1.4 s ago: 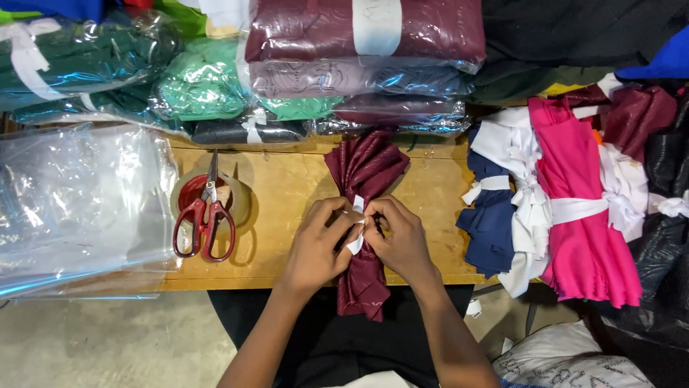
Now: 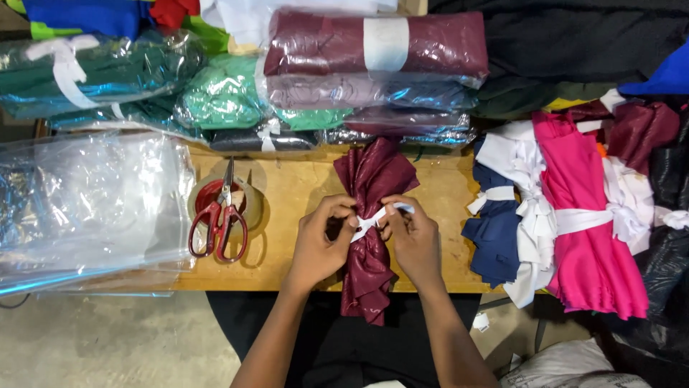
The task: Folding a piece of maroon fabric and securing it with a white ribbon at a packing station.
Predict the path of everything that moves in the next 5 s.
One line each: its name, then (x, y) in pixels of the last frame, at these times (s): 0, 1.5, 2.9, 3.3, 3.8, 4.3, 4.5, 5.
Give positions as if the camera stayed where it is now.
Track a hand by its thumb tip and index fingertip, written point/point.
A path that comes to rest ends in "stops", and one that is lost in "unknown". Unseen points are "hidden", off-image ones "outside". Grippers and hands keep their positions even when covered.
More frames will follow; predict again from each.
maroon fabric stack: (369, 226) (367, 228) (368, 227) (375, 228) (374, 226) (384, 225) (388, 225) (372, 223)
white ribbon: (371, 221) (369, 220) (331, 227) (280, 224) stops
left hand: (352, 218)/(353, 209) (352, 230)/(347, 232) (342, 223)/(342, 219) (349, 217)/(347, 212) (354, 225)/(354, 210) (347, 221)/(349, 209) (360, 221)/(352, 209) (341, 216)/(339, 216)
right hand: (392, 207)/(383, 203) (378, 227)/(379, 222) (362, 228)/(381, 201) (401, 214)/(393, 205) (357, 225)/(381, 211) (432, 202)/(422, 197) (431, 197)/(425, 191) (431, 199)/(430, 191)

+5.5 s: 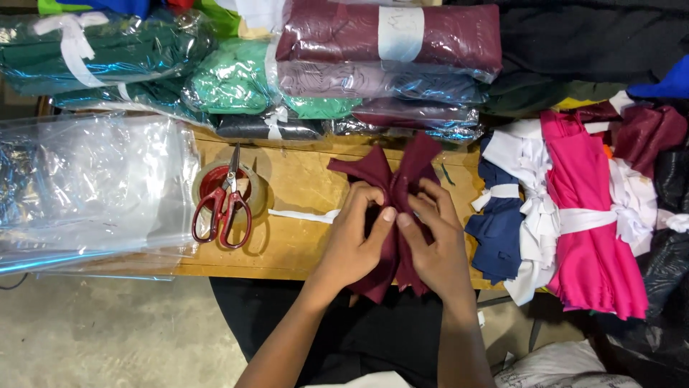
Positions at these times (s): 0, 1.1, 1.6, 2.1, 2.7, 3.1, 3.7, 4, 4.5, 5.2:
left hand: (387, 210)/(380, 206) (361, 199)/(362, 164) (365, 222)/(359, 166) (356, 221)/(358, 170) (352, 214)/(360, 189) (362, 214)/(358, 200) (344, 209)/(341, 198) (354, 212)/(352, 199) (359, 214)/(361, 193) (356, 219)/(365, 210)
right hand: (403, 213)/(398, 196) (430, 220)/(410, 198) (400, 232)/(406, 200) (389, 217)/(394, 174) (402, 216)/(406, 178) (406, 214)/(403, 189) (421, 204)/(425, 184) (416, 205)/(420, 186) (416, 205)/(411, 201) (419, 200)/(423, 195)

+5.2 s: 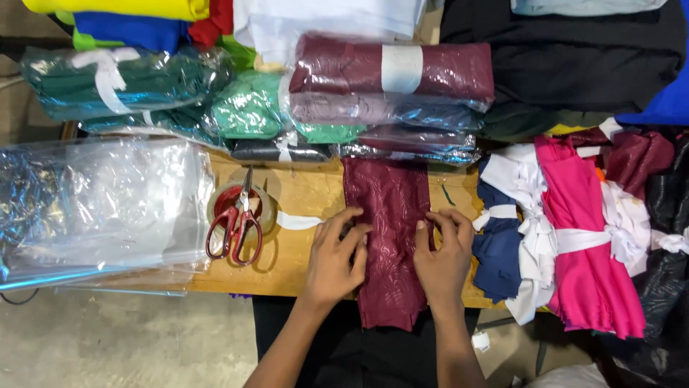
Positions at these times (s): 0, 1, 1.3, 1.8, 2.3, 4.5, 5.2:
left hand: (362, 239)/(371, 230) (381, 252)/(385, 236) (383, 247)/(380, 234) (390, 236)/(382, 226) (365, 227)/(374, 227) stops
right hand: (423, 222)/(426, 217) (409, 232)/(412, 215) (395, 240)/(385, 216) (403, 238)/(383, 215) (404, 234)/(387, 208) outside (520, 362)/(519, 367)

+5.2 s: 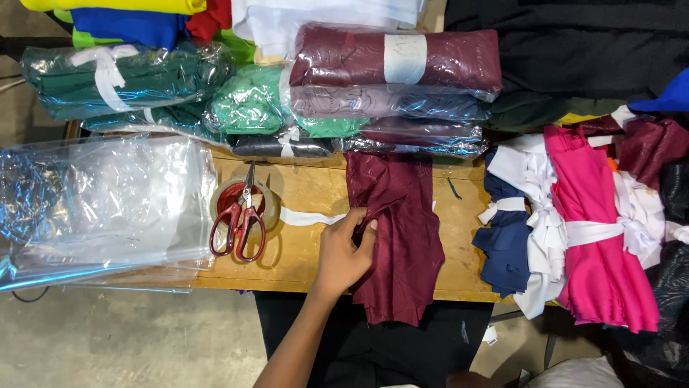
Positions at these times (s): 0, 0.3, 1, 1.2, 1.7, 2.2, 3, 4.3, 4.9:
left hand: (372, 222)/(376, 221) (378, 225)/(374, 217) (371, 219)/(375, 222) (369, 220)/(375, 222) (372, 221)/(376, 216) (380, 219)/(384, 215) (373, 221)/(374, 222) (387, 244)/(390, 224) (363, 229)/(364, 243)
right hand: (527, 352)/(525, 356) (515, 320)/(511, 326) (402, 224)/(391, 228) (410, 222)/(392, 241) (405, 226)/(392, 246) (386, 232)/(389, 229) (398, 229)/(392, 223) (401, 229)/(393, 228) (420, 231)/(417, 222)

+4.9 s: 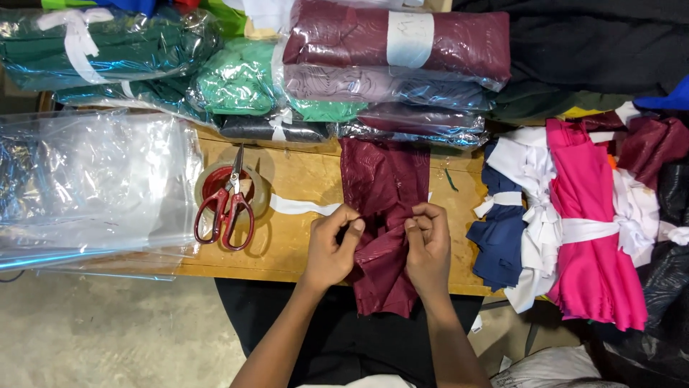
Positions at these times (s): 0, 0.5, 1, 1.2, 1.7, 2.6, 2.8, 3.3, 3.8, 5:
maroon fabric piece: hidden hidden hidden hidden hidden (400, 242) (402, 238) (381, 239) (404, 240) (387, 235)
left hand: (359, 219)/(360, 233) (375, 234)/(387, 231) (359, 206)/(351, 193) (360, 207)/(354, 187) (386, 210)/(388, 188) (338, 204)/(365, 208) (338, 208)/(390, 218) (383, 237)/(376, 203) (381, 227)/(378, 197) (397, 228)/(384, 205)
right hand: (416, 222)/(413, 214) (414, 221)/(421, 219) (423, 223)/(411, 207) (430, 230)/(415, 204) (407, 231)/(398, 209) (427, 223)/(424, 185) (430, 220)/(428, 180) (418, 243)/(419, 207) (435, 238)/(450, 193) (419, 250)/(434, 199)

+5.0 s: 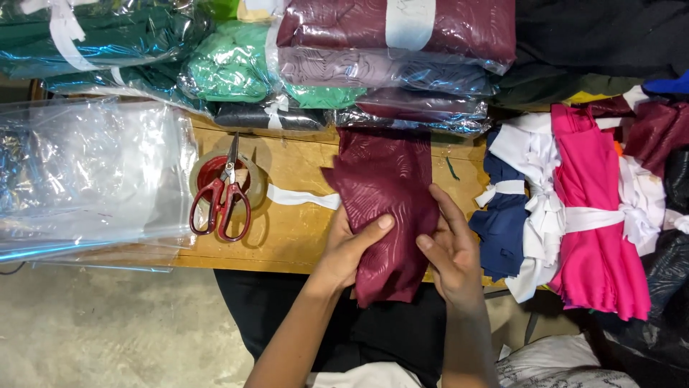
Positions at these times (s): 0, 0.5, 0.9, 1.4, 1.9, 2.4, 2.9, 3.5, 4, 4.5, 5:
maroon fabric piece: (388, 224) (372, 206) (362, 197) (368, 209) (390, 221) (396, 207) (389, 211) (387, 260) (424, 241) (436, 221) (463, 223)
left hand: (397, 218)/(384, 194) (366, 205)/(356, 183) (325, 190)/(314, 171) (329, 204)/(327, 196) (316, 201)/(281, 159) (321, 206)/(324, 178) (311, 204)/(307, 194) (352, 192)/(351, 168) (342, 173)/(336, 177) (371, 174)/(361, 171) (307, 197)/(302, 176)
right hand: (420, 239)/(435, 188) (419, 249)/(442, 199) (448, 244)/(453, 197) (445, 228)/(464, 202) (455, 234)/(461, 213) (455, 219)/(466, 198) (458, 225)/(462, 213) (478, 259)/(410, 213) (422, 222)/(422, 190) (437, 216)/(448, 183) (473, 214)/(483, 179)

